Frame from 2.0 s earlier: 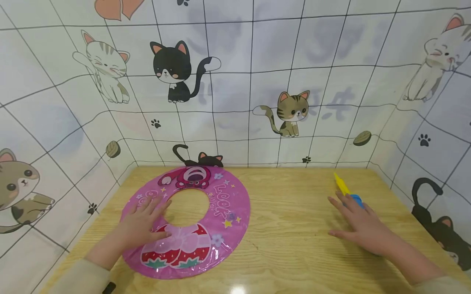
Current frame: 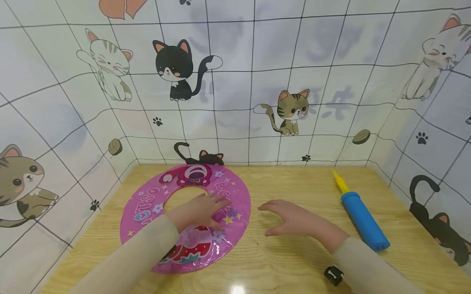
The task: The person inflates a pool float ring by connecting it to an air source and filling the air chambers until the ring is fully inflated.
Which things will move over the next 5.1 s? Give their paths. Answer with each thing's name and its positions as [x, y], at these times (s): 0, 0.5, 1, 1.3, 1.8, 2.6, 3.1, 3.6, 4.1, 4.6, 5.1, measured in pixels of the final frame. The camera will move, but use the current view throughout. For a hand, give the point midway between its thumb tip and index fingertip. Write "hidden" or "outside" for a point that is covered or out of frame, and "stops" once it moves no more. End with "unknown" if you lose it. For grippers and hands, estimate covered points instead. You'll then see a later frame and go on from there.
pink inflatable swim ring: [187, 216] [187, 216] [196, 218] [204, 220] [212, 226] stops
left hand: [230, 217] [237, 216] [246, 226] [253, 234] [258, 244] [250, 247] unknown
right hand: [265, 221] [261, 223] [263, 225] [263, 230] [270, 239] [260, 248] [260, 243] stops

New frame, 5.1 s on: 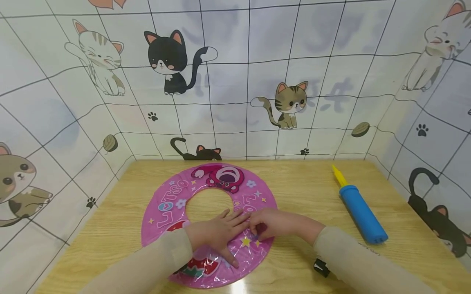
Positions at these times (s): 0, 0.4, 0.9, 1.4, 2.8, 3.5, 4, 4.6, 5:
right hand: [259, 239] [259, 240] [262, 242] [266, 245] [324, 223] [355, 221] [357, 220] [358, 223] [357, 228]

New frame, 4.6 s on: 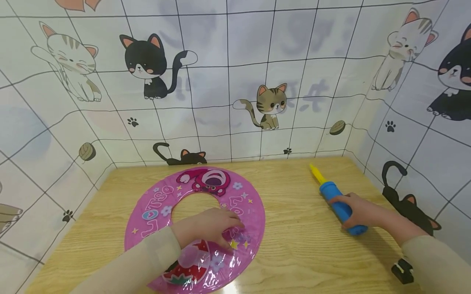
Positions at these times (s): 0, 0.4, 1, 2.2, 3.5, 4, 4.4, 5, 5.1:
blue hand pump with yellow nozzle: [340, 205] [338, 208] [321, 214] [311, 216] [308, 217] [315, 217] [315, 220] [308, 225] [308, 225]
right hand: [339, 216] [338, 221] [327, 231] [312, 226] [295, 213] [300, 217] [301, 224] [297, 230] [297, 231]

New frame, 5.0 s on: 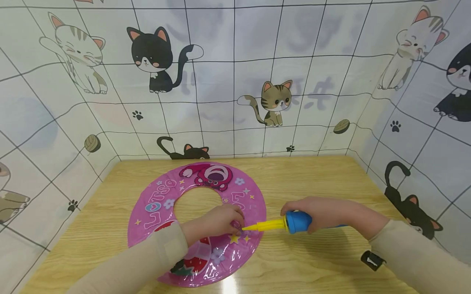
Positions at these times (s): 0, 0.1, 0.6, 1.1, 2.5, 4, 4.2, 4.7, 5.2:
pink inflatable swim ring: [198, 221] [198, 221] [197, 222] [198, 221] [198, 220] [196, 220] [196, 220] [191, 218] [182, 215]
blue hand pump with yellow nozzle: [309, 221] [309, 221] [307, 222] [303, 210] [299, 212] [301, 217] [302, 220] [296, 227] [282, 226]
left hand: [245, 232] [245, 233] [244, 235] [245, 235] [244, 237] [244, 235] [244, 235] [238, 233] [226, 232]
right hand: [298, 226] [297, 227] [296, 228] [293, 220] [289, 218] [287, 224] [288, 226] [284, 230] [269, 229]

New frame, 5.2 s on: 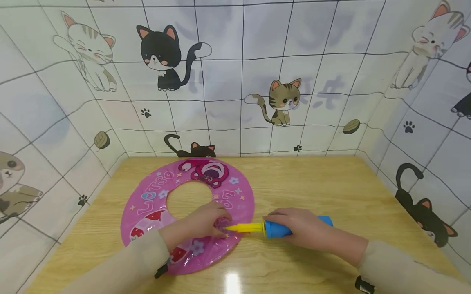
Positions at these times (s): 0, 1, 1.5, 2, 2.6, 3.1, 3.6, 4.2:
pink inflatable swim ring: [188, 213] [180, 210] [181, 210] [183, 210] [185, 211] [186, 210] [183, 208] [177, 206]
blue hand pump with yellow nozzle: [288, 227] [275, 224] [276, 221] [281, 220] [284, 218] [286, 209] [301, 205] [330, 209]
left hand: [232, 231] [252, 227] [255, 226] [256, 225] [259, 222] [260, 215] [255, 213] [243, 219]
right hand: [275, 229] [263, 227] [276, 224] [303, 220] [308, 216] [313, 203] [332, 200] [368, 205]

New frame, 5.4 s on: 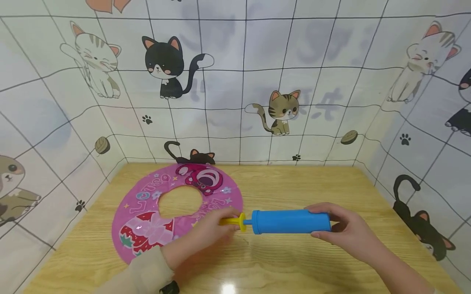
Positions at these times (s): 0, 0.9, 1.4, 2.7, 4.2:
blue hand pump with yellow nozzle: [283, 221] [306, 223] [274, 224] [286, 220] [283, 223]
left hand: [244, 222] [235, 224] [245, 223] [238, 221] [234, 220]
right hand: [313, 221] [343, 222] [305, 222] [319, 217] [317, 220]

